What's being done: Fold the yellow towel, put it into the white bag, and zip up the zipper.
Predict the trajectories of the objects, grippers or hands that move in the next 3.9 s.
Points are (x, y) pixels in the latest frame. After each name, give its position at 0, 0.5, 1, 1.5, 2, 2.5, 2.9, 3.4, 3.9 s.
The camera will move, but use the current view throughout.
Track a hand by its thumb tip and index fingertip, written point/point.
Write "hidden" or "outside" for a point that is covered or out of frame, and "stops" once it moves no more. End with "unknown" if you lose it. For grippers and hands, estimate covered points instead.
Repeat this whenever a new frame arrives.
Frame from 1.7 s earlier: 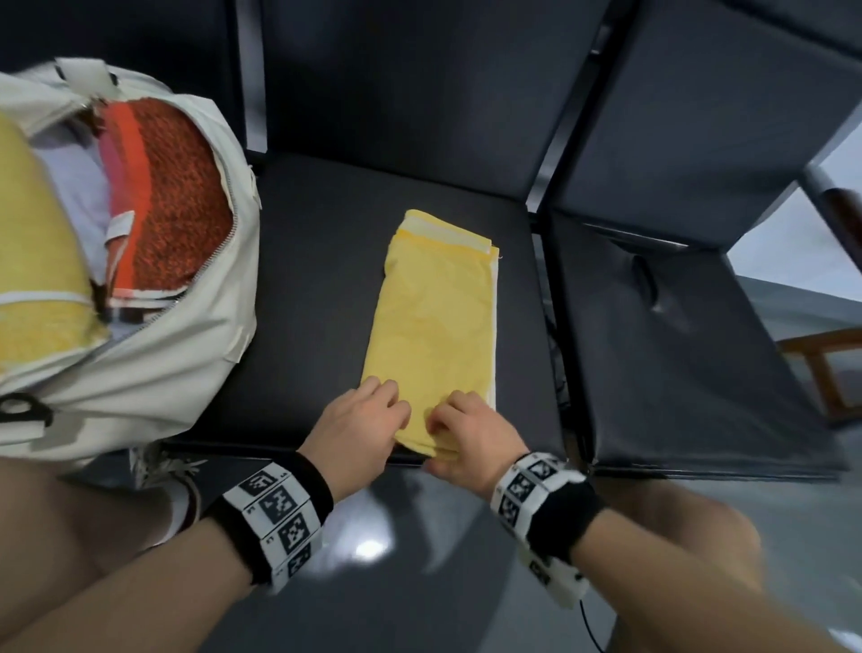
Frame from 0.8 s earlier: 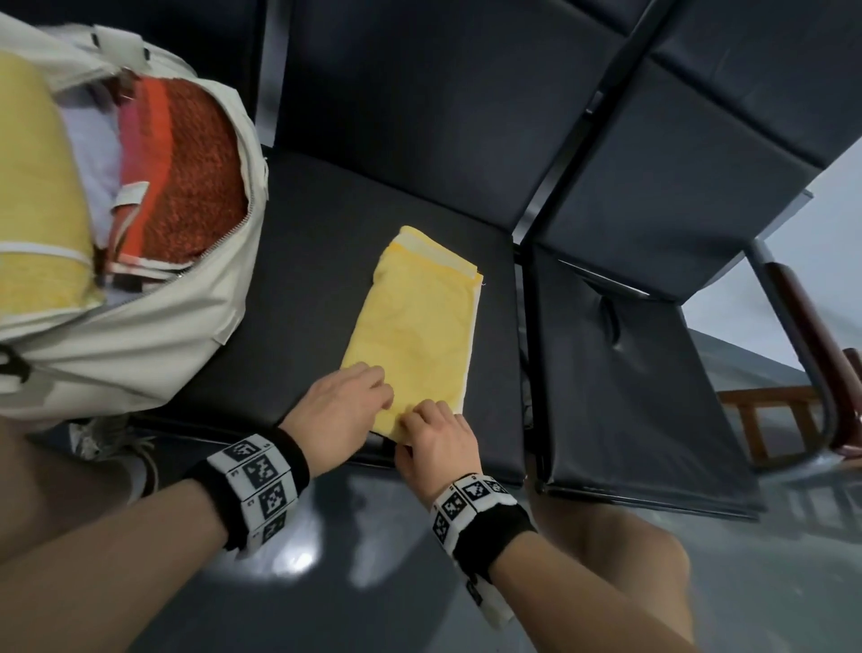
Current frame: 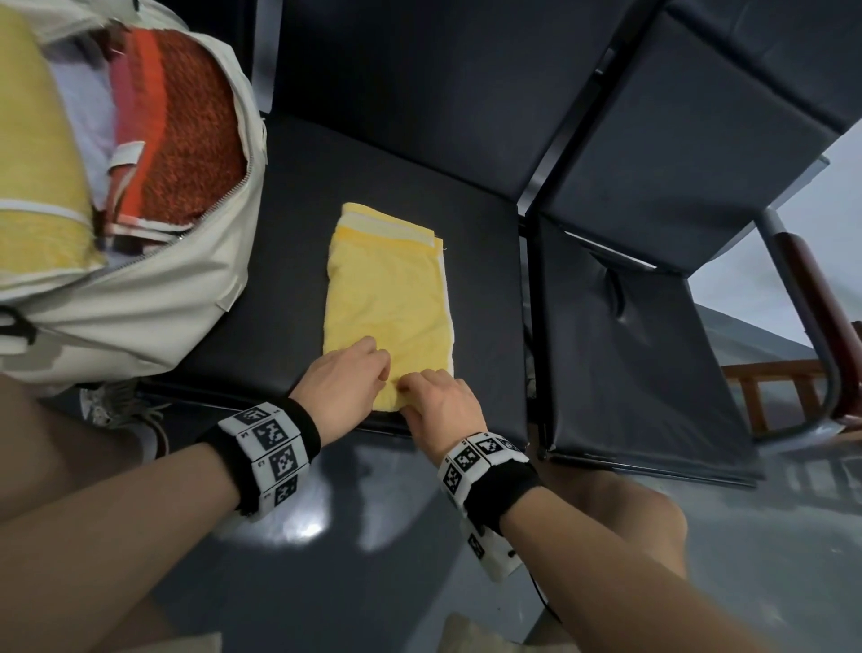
small yellow towel: (388, 307) (391, 300) (425, 329) (428, 325) (425, 337) (420, 334) (406, 334) (395, 338) (392, 355)
left hand: (385, 374)/(383, 376) (382, 390)/(386, 376) (373, 418)/(392, 396) (381, 404)/(398, 380) (392, 395)/(397, 378) (379, 398)/(394, 379) (395, 402)/(396, 370) (396, 371)/(390, 357) (402, 395)/(385, 378)
right hand: (405, 402)/(397, 382) (401, 399)/(399, 380) (405, 394)/(397, 387) (404, 396)/(402, 377) (402, 397)/(410, 372) (411, 388)/(418, 365) (406, 395)/(412, 376) (411, 401)/(408, 368) (408, 394)/(410, 378)

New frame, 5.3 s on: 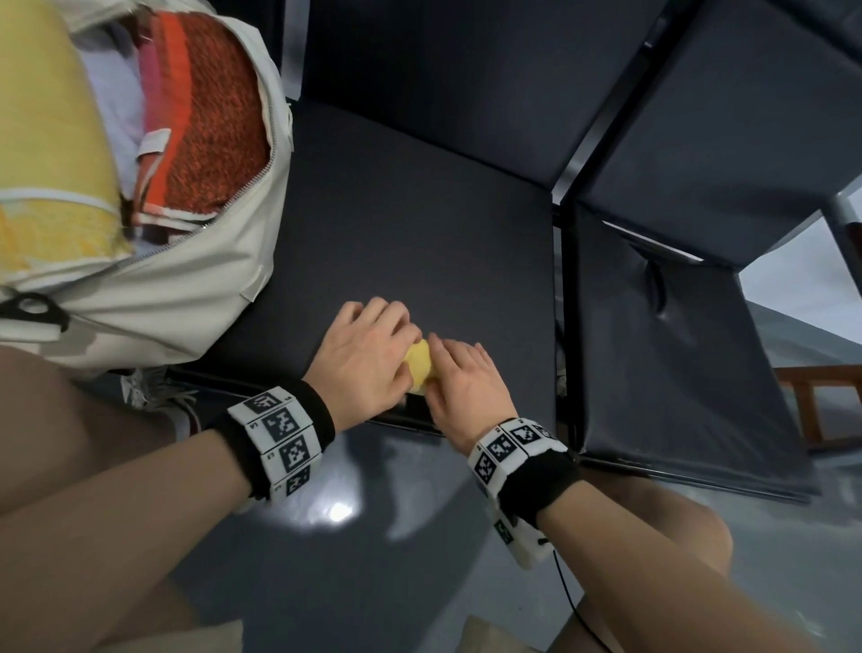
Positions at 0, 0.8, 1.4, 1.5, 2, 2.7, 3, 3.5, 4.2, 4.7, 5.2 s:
small yellow towel: (418, 364) (400, 398) (276, 129) (203, 63) (83, 39) (91, 62) (91, 62) (91, 62) (91, 62) (115, 70) (105, 112)
white zippered bag: (137, 195) (137, 195) (137, 195) (137, 195) (137, 195) (137, 195) (137, 195) (137, 195) (137, 195) (97, 182) (110, 182)
left hand: (410, 373)/(408, 351) (375, 424)/(405, 368) (228, 105)/(236, 91) (147, 26)/(156, 10) (46, 41)/(31, 8) (161, 26)/outside (385, 44)/outside (421, 212)/(393, 165) (58, 28)/(45, 2) outside (29, 310)/(68, 346)
right hand: (428, 385)/(430, 342) (408, 419)/(421, 369) (249, 163)/(315, 153) (144, 69)/(262, 96) (57, 79)/(174, 71) (195, 97)/(244, 55) (408, 94)/(462, 2) (435, 227)/(444, 198) outside (16, 167)/outside (42, 221)/outside

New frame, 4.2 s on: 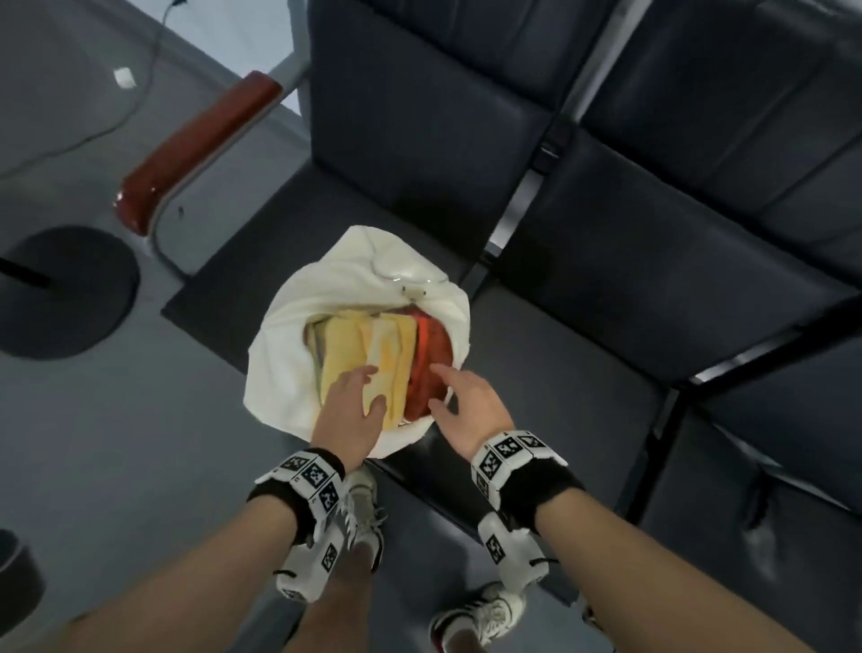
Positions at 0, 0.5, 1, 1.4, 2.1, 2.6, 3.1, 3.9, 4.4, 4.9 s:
small yellow towel: (388, 361) (394, 342) (382, 344) (377, 324) (348, 349) (353, 340) (364, 341) (362, 341) (350, 355) (350, 355)
white zippered bag: (357, 343) (361, 338) (363, 334) (340, 333) (349, 334) (370, 345) (371, 340) (366, 346) stops
left hand: (386, 396)/(383, 368) (324, 434)/(310, 428) (330, 432)/(338, 454) (313, 431)/(320, 463) (308, 438)/(314, 440) (346, 352)/(349, 344) (383, 352)/(369, 352) (402, 317)/(393, 338) (421, 286)/(427, 305) (421, 301)/(426, 321)
right hand: (437, 400)/(438, 364) (352, 409)/(330, 372) (347, 404)/(325, 370) (332, 380)/(327, 364) (320, 427)/(311, 428) (412, 299)/(424, 277) (425, 265)/(437, 269) (429, 289)/(435, 294) (425, 290)/(436, 299) (409, 283)/(425, 306)

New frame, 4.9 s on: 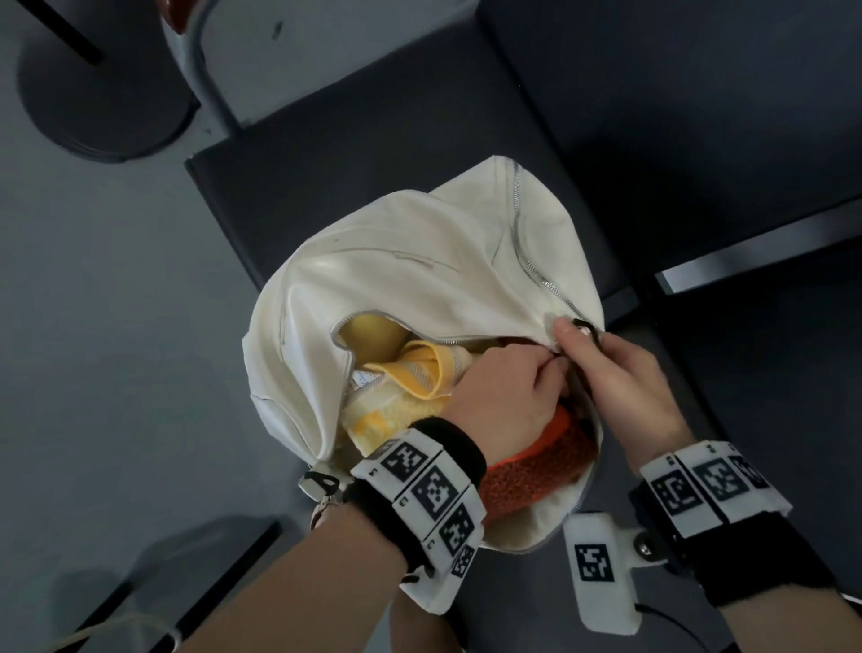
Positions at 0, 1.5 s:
white zippered bag: (424, 350) (437, 337)
left hand: (563, 358)/(554, 394) (406, 446)/(405, 478)
right hand: (561, 321)/(561, 362) (740, 245)/(711, 309)

